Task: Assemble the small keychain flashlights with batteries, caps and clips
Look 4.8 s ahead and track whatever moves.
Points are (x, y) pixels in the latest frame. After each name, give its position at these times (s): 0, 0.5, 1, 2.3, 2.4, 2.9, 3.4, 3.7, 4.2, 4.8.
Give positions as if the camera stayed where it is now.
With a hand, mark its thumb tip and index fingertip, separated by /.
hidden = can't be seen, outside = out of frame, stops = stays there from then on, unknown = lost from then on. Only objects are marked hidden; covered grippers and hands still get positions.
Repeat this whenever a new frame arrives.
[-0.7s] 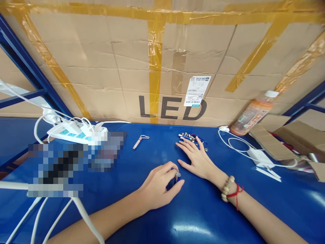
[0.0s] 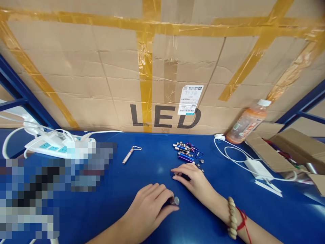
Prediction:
blue flashlight body: (173, 201) (166, 185) (166, 186) (158, 178) (157, 178) (160, 177) (166, 183) (167, 194) (180, 173) (176, 180)
silver button battery: (175, 175) (175, 181) (176, 183) hidden hidden hidden hidden hidden hidden hidden
left hand: (177, 204)/(172, 201) (169, 186)/(168, 186) (169, 187)/(169, 189) (158, 178)/(160, 180) (158, 177)/(159, 179) (159, 175)/(162, 173) (164, 184)/(168, 176) (172, 192)/(169, 191) (163, 184)/(163, 175) (169, 188)/(170, 177)
right hand: (174, 176)/(171, 172) (178, 181)/(176, 180) (177, 184)/(177, 184) (186, 163)/(186, 151) (185, 164)/(186, 152) (185, 164)/(184, 154) (175, 188)/(169, 176) (173, 193)/(168, 189) (180, 178)/(179, 173) (178, 182)/(171, 177)

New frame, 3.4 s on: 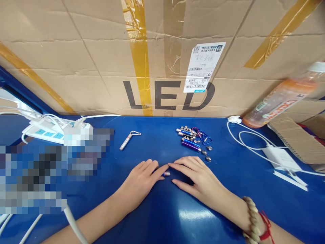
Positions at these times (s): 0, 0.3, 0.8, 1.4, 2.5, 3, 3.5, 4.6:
blue flashlight body: (165, 174) (164, 187) (181, 163) (176, 171) (168, 180) (170, 181) (170, 183) (163, 183)
silver button battery: hidden hidden hidden hidden (176, 173) (178, 177) (177, 181) hidden
left hand: (162, 175)/(168, 166) (169, 186)/(167, 184) (160, 176)/(159, 167) (167, 180)/(169, 168) (167, 186)/(171, 178) (168, 187)/(173, 178) (168, 187)/(175, 180) (165, 186)/(166, 184)
right hand: (175, 180)/(168, 166) (172, 186)/(166, 181) (181, 169)/(179, 164) (178, 174)/(170, 168) (180, 175)/(175, 173) (178, 180)/(178, 182) (178, 190)/(176, 186) (200, 145)/(198, 146)

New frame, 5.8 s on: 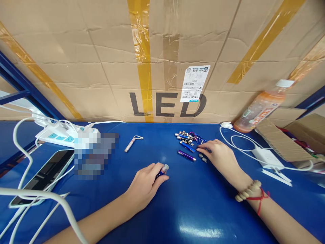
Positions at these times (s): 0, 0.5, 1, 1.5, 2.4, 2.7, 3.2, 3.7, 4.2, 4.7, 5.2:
blue flashlight body: (162, 171) (167, 175) (167, 178) (168, 179) (168, 179) (167, 178) (167, 179) (167, 178) (165, 174) (165, 175) (165, 177)
silver button battery: (198, 148) (180, 166) (174, 176) (172, 179) (171, 179) (171, 178) (171, 178) hidden hidden hidden hidden
left hand: (164, 172)/(164, 176) (169, 177)/(170, 174) (170, 180)/(170, 178) (169, 182)/(169, 179) (170, 182)/(169, 178) (169, 181)/(169, 178) (170, 182)/(169, 180) (170, 182)/(169, 179) (168, 175)/(169, 173) (168, 177)/(169, 172) (168, 178)/(170, 174)
right hand: (198, 149)/(199, 149) (183, 166)/(180, 165) (177, 177)/(175, 176) (173, 179)/(172, 180) (174, 180)/(172, 183) (175, 180)/(170, 180) (175, 179)/(171, 180) (175, 179)/(171, 178) (186, 158)/(188, 139) (190, 153)/(192, 141) (197, 150)/(195, 151)

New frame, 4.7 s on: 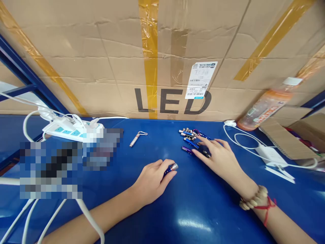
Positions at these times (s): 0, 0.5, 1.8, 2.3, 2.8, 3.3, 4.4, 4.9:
silver button battery: hidden (199, 145) (180, 167) (178, 169) hidden hidden hidden hidden
silver button battery: hidden hidden (207, 151) (207, 151) (207, 151) (204, 151) (178, 165) (178, 167)
right hand: (195, 149)/(196, 137) (201, 146)/(198, 147) (181, 168)/(182, 170) (181, 172)/(180, 175) (196, 159)/(197, 146) (205, 153)/(201, 151) (181, 164)/(176, 161) (181, 168)/(179, 166)

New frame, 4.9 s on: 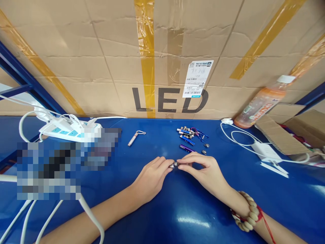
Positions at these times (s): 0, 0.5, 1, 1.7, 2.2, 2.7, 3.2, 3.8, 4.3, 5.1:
blue flashlight body: (172, 166) (174, 172) (174, 174) (173, 170) (175, 173) (172, 171) (174, 177) (174, 175) (172, 171) (172, 172)
silver button battery: (176, 164) (178, 172) (177, 173) (176, 168) (180, 172) (177, 170) (179, 177) (178, 174) (179, 170) (178, 173)
left hand: (170, 167)/(175, 166) (173, 173)/(177, 173) (174, 175)/(175, 173) (173, 173)/(178, 166) (175, 175)/(182, 168) (172, 171)/(177, 170) (174, 177)/(175, 180) (174, 175)/(171, 180) (174, 173)/(177, 169) (173, 172)/(176, 175)
right hand: (179, 166)/(176, 163) (179, 172)/(180, 177) (176, 173)/(179, 178) (175, 170)/(182, 174) (177, 174)/(185, 173) (180, 173)/(178, 171) (183, 177)/(183, 182) (178, 176)/(187, 180) (177, 173)/(183, 176) (182, 173)/(180, 177)

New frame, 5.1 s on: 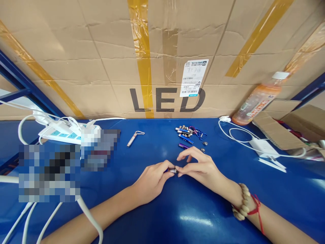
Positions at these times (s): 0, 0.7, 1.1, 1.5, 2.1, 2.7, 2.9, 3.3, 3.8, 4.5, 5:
blue flashlight body: (171, 171) (173, 176) (170, 173) (171, 169) (165, 167) (166, 167) (166, 168) (162, 165) (159, 164) (162, 168) (167, 164)
flashlight cap with blue clip: hidden hidden hidden (201, 134) (201, 134) (199, 140) (198, 141) (192, 144) (170, 166) (171, 170) (174, 158)
left hand: (171, 170)/(175, 173) (173, 176)/(171, 180) (172, 173)/(169, 177) (173, 171)/(179, 163) (170, 166)/(175, 163) (170, 169)/(172, 167) (170, 169)/(171, 169) (169, 164)/(165, 167) (164, 162)/(161, 168) (167, 166)/(163, 173) (170, 167)/(170, 165)
right hand: (181, 171)/(178, 175) (178, 177)/(179, 181) (173, 172)/(182, 178) (174, 169)/(178, 172) (185, 152)/(185, 144) (197, 143)/(200, 144) (198, 144)/(200, 145) (193, 146)/(193, 146) (174, 171)/(167, 161) (173, 172)/(169, 169) (180, 161)/(174, 155)

